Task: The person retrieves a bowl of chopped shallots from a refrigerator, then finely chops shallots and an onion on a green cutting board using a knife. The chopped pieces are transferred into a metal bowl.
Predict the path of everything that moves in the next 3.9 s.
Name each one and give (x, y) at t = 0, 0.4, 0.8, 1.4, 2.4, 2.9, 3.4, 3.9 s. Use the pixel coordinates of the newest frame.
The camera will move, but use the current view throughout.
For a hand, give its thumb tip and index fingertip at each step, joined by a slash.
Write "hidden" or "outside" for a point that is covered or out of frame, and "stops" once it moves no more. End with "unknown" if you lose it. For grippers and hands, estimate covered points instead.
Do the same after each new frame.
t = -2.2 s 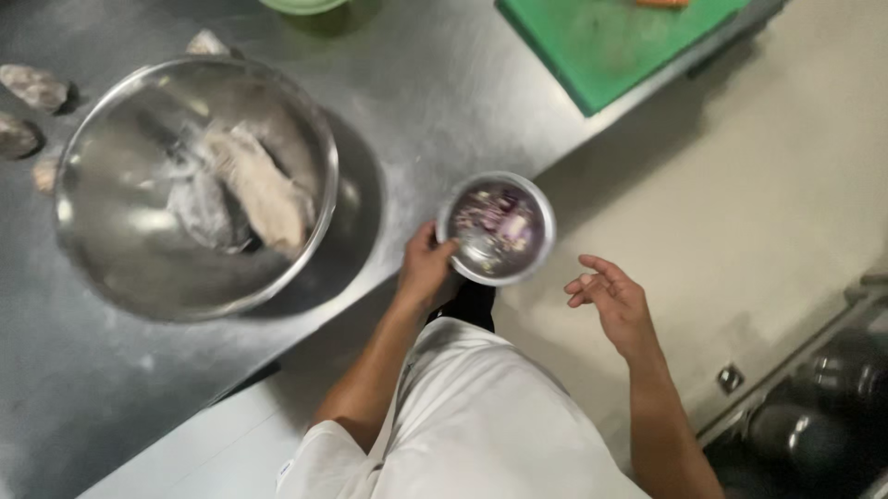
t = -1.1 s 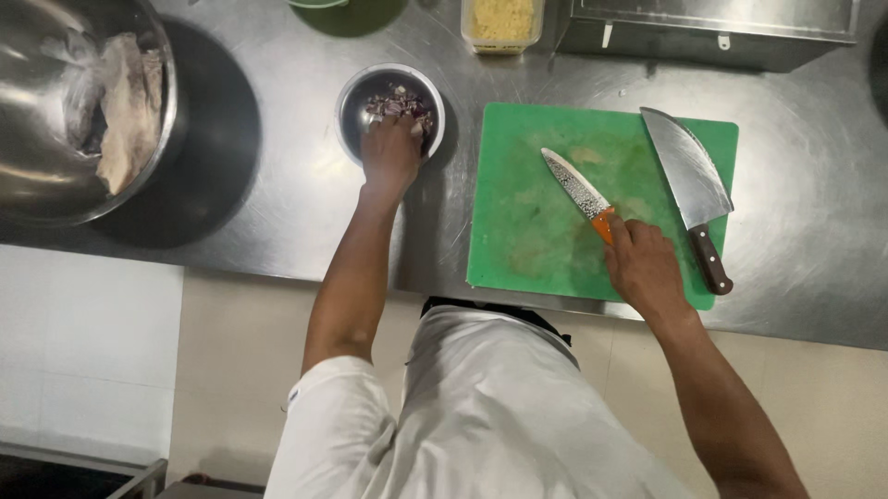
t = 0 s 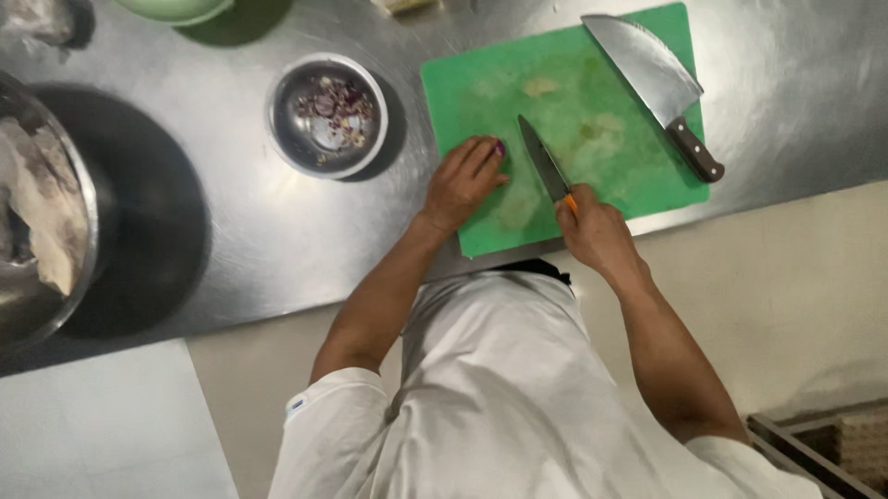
orange-handled knife: (556, 184) (530, 181) (517, 170) (516, 172) (550, 173) (573, 169) (604, 146) (604, 146)
purple shallot piece: (497, 147) (494, 153) (489, 154) (487, 156) (507, 164) (519, 169) (512, 165) (507, 164)
left hand: (502, 178)/(497, 153) (492, 169)/(491, 154) (494, 167)/(489, 153) (492, 170)/(486, 157) (503, 175)/(503, 145) (496, 164)/(516, 151) (511, 178)/(508, 149) (498, 186)/(502, 151)
right hand: (560, 207)/(572, 198) (546, 210)/(555, 196) (531, 194)/(545, 195) (534, 197)/(544, 187) (563, 210)/(573, 178) (587, 204)/(596, 170) (522, 185)/(533, 162) (521, 151)/(520, 141)

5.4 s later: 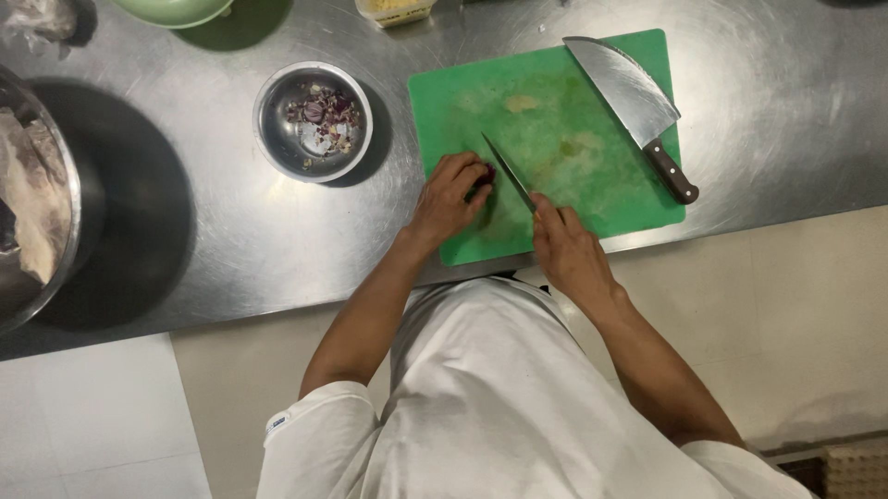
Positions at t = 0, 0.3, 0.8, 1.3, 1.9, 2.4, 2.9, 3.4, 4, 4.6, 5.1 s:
orange-handled knife: (522, 191) (511, 197) (499, 188) (490, 187) (486, 187) (528, 205) (537, 227) (484, 256) (365, 188) (479, 176) (509, 207)
left hand: (485, 189)/(484, 170) (486, 186)/(489, 172) (484, 188)/(484, 173) (480, 191)/(479, 179) (478, 191)/(479, 183) (522, 240)/(523, 188) (537, 190)/(509, 149) (502, 170)/(501, 150) (331, 107)/(323, 90) (307, 109)/(307, 98) (458, 156)/(459, 147)
right hand: (537, 228)/(535, 192) (534, 248)/(527, 209) (513, 234)/(506, 195) (510, 230)/(501, 195) (508, 229)/(499, 194) (546, 241)/(549, 211) (538, 255)/(549, 223) (486, 248)/(488, 225) (377, 207)/(367, 165) (496, 202)/(491, 174) (516, 238)/(529, 209)

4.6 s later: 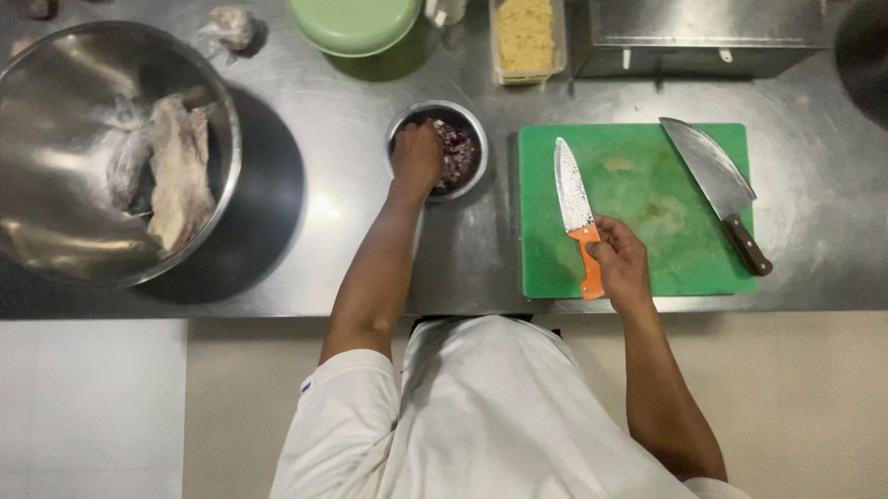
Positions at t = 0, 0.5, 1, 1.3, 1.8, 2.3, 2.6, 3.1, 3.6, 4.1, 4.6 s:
orange-handled knife: (579, 218) (599, 250) (581, 226) (580, 222) (571, 213) (611, 231) (619, 237) (612, 242) (633, 235) (635, 232) (615, 243)
left hand: (428, 137)/(430, 129) (561, 197)/(565, 189) (556, 211)/(564, 201) (554, 211)/(561, 203) (556, 212)/(562, 204) (545, 209)/(584, 193) (566, 215)/(582, 212) (577, 219)/(599, 210) (577, 207)/(580, 204) (572, 229)/(584, 212) (578, 230)/(586, 204)
right hand: (593, 243)/(590, 218) (603, 280)/(618, 255) (587, 275)/(590, 234) (589, 274)/(590, 234) (571, 258)/(577, 219) (611, 269)/(621, 237) (617, 278)/(628, 249) (610, 278)/(619, 249) (625, 267)/(639, 244) (636, 264)/(644, 243) (619, 277)/(630, 246)

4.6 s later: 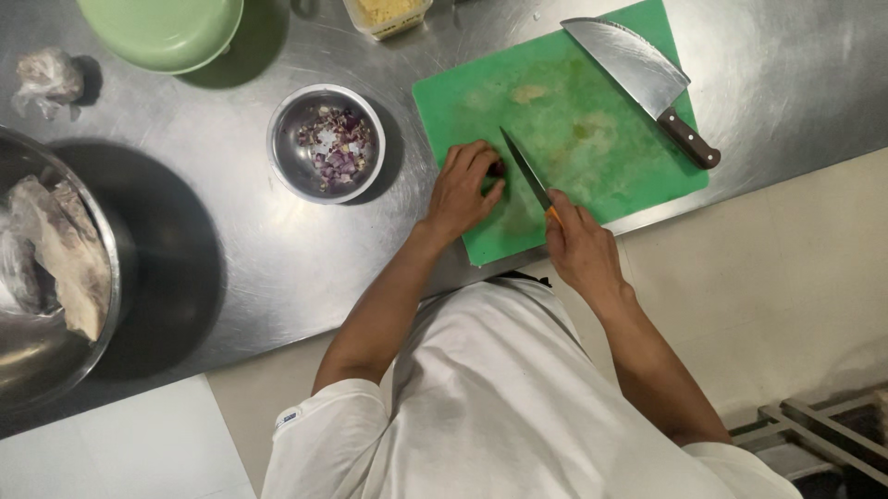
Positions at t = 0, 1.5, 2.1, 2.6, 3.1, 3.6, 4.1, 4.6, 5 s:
orange-handled knife: (538, 190) (510, 179) (535, 197) (577, 216) (528, 213) (491, 234) (448, 177) (596, 189) (577, 209)
purple shallot piece: (495, 168) (504, 174) (513, 174) (513, 169) hidden hidden hidden hidden hidden
left hand: (499, 185)/(497, 156) (493, 179)/(495, 165) (527, 227)/(533, 178) (523, 180)/(497, 121) (541, 170)/(519, 132) (488, 161)/(501, 123) (322, 137)/(330, 126) (362, 132)/(353, 122) (356, 136)/(343, 110)
right hand: (553, 224)/(554, 189) (523, 228)/(520, 189) (545, 235)/(547, 207) (593, 243)/(591, 229) (527, 241)/(536, 214) (488, 232)/(485, 213) (464, 201)/(458, 173) (595, 219)/(604, 198) (590, 245)/(595, 221)

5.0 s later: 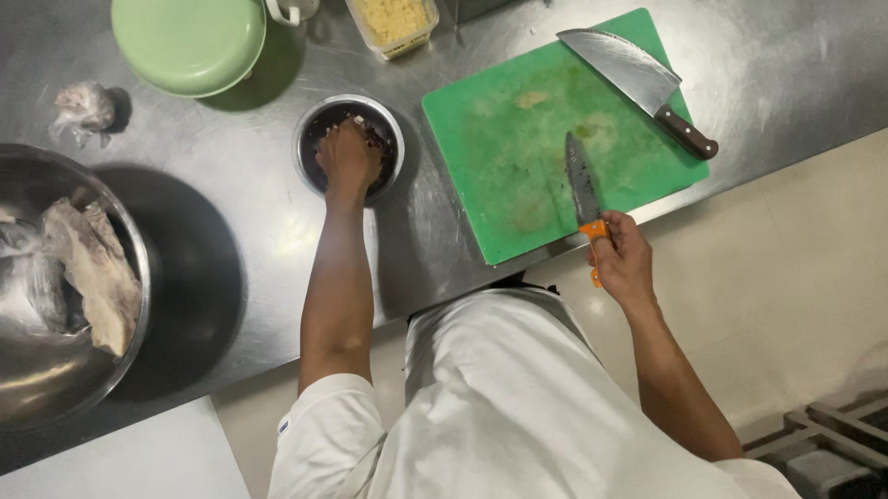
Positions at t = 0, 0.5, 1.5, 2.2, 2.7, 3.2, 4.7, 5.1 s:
orange-handled knife: (586, 205) (583, 210) (528, 192) (513, 180) (539, 185) (542, 217) (540, 202) (546, 208)
purple shallot piece: hidden (348, 137) (507, 172) (510, 167) (523, 167) (521, 164) (502, 160) (510, 174)
left hand: (370, 148)/(358, 124) (368, 139)/(358, 128) (501, 179)/(506, 167) (496, 183)/(500, 175) (502, 180)/(507, 169) (517, 176)/(522, 171) (502, 163)/(498, 152) (503, 173)/(514, 163)
right hand: (601, 238)/(604, 216) (596, 237)/(596, 217) (547, 246)/(542, 202) (528, 232)/(524, 188) (547, 230)/(546, 196) (556, 257)/(549, 230) (550, 233)/(552, 210) (553, 235)/(555, 214)

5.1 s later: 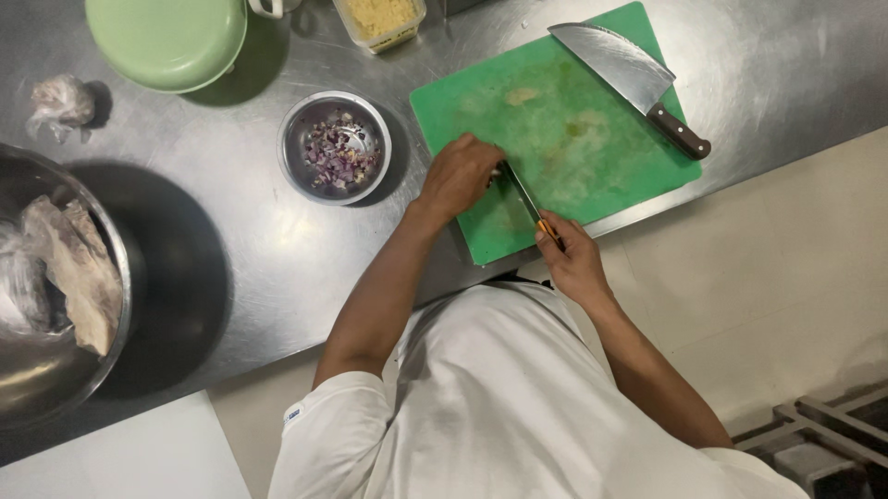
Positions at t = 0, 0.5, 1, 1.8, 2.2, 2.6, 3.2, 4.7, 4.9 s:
orange-handled knife: (531, 207) (534, 205) (534, 202) (537, 206) (539, 199) (525, 198) (528, 199) (506, 178) (523, 188)
left hand: (489, 171)/(499, 160) (484, 191)/(503, 152) (491, 192)/(506, 188) (482, 184)/(501, 177) (497, 185)/(499, 162) (498, 183)/(494, 162) (490, 176)/(496, 161) (494, 183)/(494, 172) (488, 189)/(486, 176)
right hand: (539, 234)/(540, 212) (542, 231)/(545, 210) (544, 230)/(545, 209) (544, 231)/(547, 211) (544, 229)/(549, 206) (534, 225)/(537, 203) (539, 228)/(541, 205) (526, 220)/(520, 190) (536, 217)/(537, 189)

